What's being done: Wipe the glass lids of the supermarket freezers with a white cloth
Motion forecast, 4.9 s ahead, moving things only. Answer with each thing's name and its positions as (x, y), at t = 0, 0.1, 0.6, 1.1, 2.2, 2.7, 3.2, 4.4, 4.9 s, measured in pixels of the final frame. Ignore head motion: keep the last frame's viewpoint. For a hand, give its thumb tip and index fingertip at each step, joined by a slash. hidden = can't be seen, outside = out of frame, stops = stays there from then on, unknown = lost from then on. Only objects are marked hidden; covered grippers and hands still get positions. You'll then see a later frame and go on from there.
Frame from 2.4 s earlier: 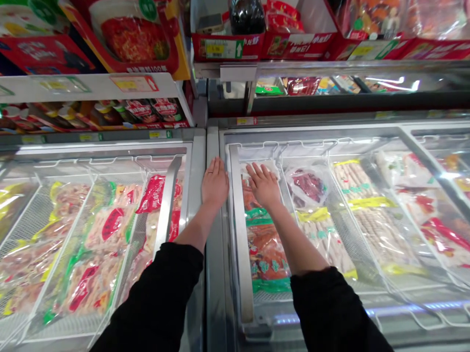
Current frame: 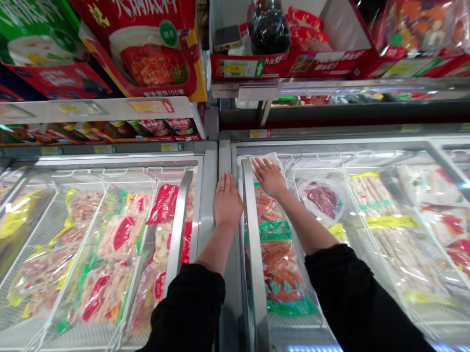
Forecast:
white cloth: (268, 164) (272, 166) (262, 154) (253, 148) (245, 148) (245, 158) (244, 171) (248, 206) (245, 178)
left hand: (234, 192)/(232, 175) (234, 192)/(233, 174) (234, 192)/(231, 175) (235, 194)/(233, 175) (235, 194)/(233, 175) (232, 192)/(232, 176) (230, 190)/(231, 174) (220, 263)/(230, 236) (220, 261)/(230, 236)
right hand: (257, 173)/(251, 163) (261, 177)/(254, 167) (254, 163)/(247, 154) (249, 157)/(238, 149) (242, 157)/(233, 151) (240, 167)/(234, 165) (241, 186)/(240, 185) (238, 226)/(236, 220) (236, 198)/(233, 193)

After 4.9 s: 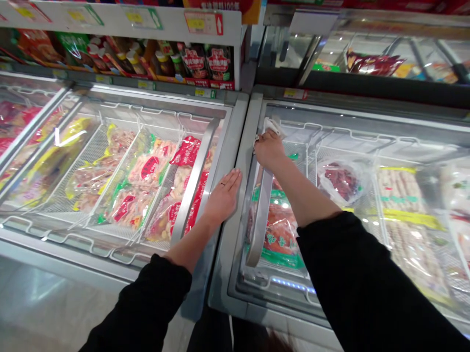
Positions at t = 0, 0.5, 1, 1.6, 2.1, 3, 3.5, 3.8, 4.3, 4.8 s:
white cloth: (269, 128) (262, 176) (268, 156) (264, 178) (258, 204) (253, 277) (238, 284) (233, 283) (234, 270) (234, 237)
left hand: (230, 193)/(243, 175) (231, 192)/(243, 175) (232, 191)/(243, 174) (231, 192)/(245, 176) (218, 238)/(234, 220) (220, 236)/(235, 218) (205, 273)/(222, 258) (201, 271)/(211, 255) (222, 285)/(236, 265) (237, 257)/(243, 235)
right hand: (256, 145)/(254, 145) (249, 190)/(245, 190) (251, 171)/(247, 168) (248, 192)/(245, 188) (243, 221)/(239, 213) (234, 290)/(229, 272) (218, 303)/(212, 279) (215, 298)/(211, 274) (256, 271)/(260, 247) (253, 224)/(254, 201)

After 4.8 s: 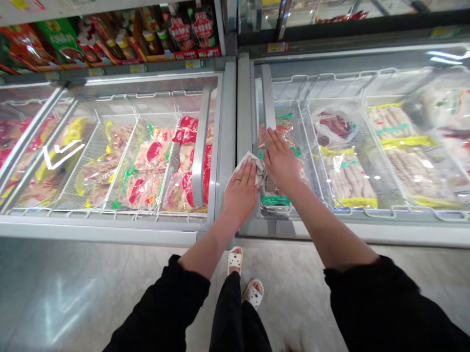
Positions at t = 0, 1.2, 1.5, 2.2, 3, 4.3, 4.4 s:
white cloth: (250, 167) (247, 150) (247, 126) (245, 129) (249, 116) (246, 86) (246, 87)
left hand: (257, 186)/(258, 162) (248, 162)/(250, 145) (248, 138)/(250, 123) (245, 140)/(248, 123) (252, 128)/(255, 114) (248, 93)/(248, 83) (247, 96)/(247, 85)
right hand: (266, 151)/(263, 131) (262, 139)/(261, 122) (262, 141)/(261, 122) (263, 144)/(261, 124) (262, 114)/(262, 99) (261, 101)/(260, 86) (260, 99)/(260, 85)

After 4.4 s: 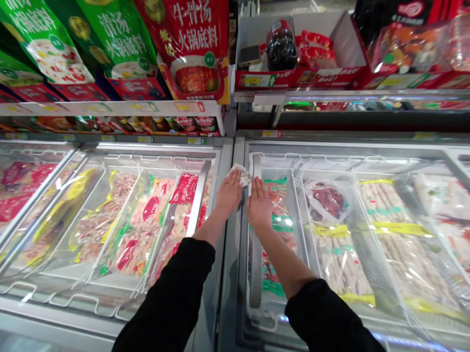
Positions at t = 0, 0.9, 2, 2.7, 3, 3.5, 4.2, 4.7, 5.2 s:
white cloth: (239, 176) (245, 163) (242, 160) (239, 215) (239, 213) (239, 261) (245, 329) (279, 350) (289, 327)
left hand: (240, 185)/(241, 173) (244, 171)/(247, 159) (242, 168)/(242, 157) (239, 227)/(242, 209) (238, 228)/(241, 210) (238, 279)/(242, 255) (247, 343)/(248, 318) (262, 338)/(271, 313) (253, 307)/(249, 280)
right hand: (251, 196)/(252, 179) (251, 179)/(254, 164) (253, 179)/(253, 164) (255, 199)/(253, 181) (256, 220)/(254, 199) (259, 261)/(254, 235) (273, 331)/(268, 309) outside/(293, 346) (275, 339)/(273, 308)

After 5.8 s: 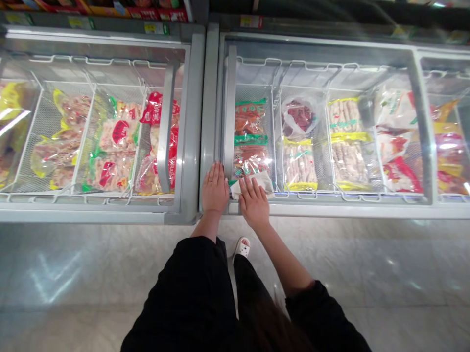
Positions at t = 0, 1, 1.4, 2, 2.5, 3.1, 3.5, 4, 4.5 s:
white cloth: (253, 187) (259, 188) (275, 191) (286, 194) (288, 191) (290, 191) (298, 181) (288, 184) (304, 179)
left hand: (224, 180)/(222, 164) (226, 184)/(225, 166) (248, 188)/(252, 170) (252, 181)/(254, 164) (252, 182)/(254, 165) (253, 181)/(254, 165) (253, 182)/(254, 165) (263, 188)/(268, 171) (262, 187)/(269, 171)
right hand: (242, 195)/(240, 179) (247, 196)/(247, 179) (262, 197)/(262, 181) (272, 201)/(272, 184) (276, 198)/(276, 183) (276, 197)/(276, 182) (286, 187)/(285, 172) (283, 188)/(281, 173) (296, 185)/(294, 170)

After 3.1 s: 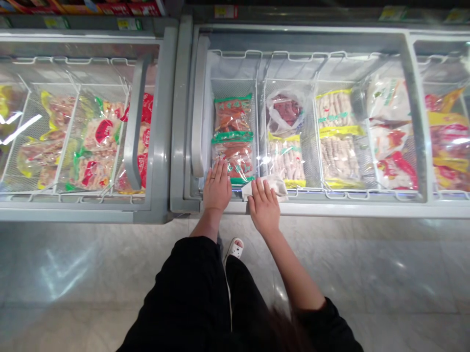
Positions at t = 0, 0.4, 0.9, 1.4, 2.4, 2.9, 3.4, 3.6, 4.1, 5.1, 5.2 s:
white cloth: (265, 189) (274, 178) (264, 181) (280, 176) (304, 175) (304, 170) (301, 177) (303, 184) (302, 181) (320, 174) (315, 173)
left hand: (226, 179)/(227, 162) (226, 180)/(227, 161) (236, 185)/(242, 168) (236, 185)/(242, 168) (271, 183)/(275, 163) (272, 184)/(276, 165) (271, 184)/(276, 165) (269, 185)/(274, 166) stops
right hand: (251, 195)/(252, 179) (261, 185)/(262, 169) (258, 186)/(257, 170) (272, 182)/(271, 166) (289, 187)/(286, 172) (291, 180)/(284, 166) (288, 186)/(281, 172) (295, 193)/(289, 177) (282, 175)/(301, 156) (298, 180)/(296, 160) (296, 176)/(296, 156)

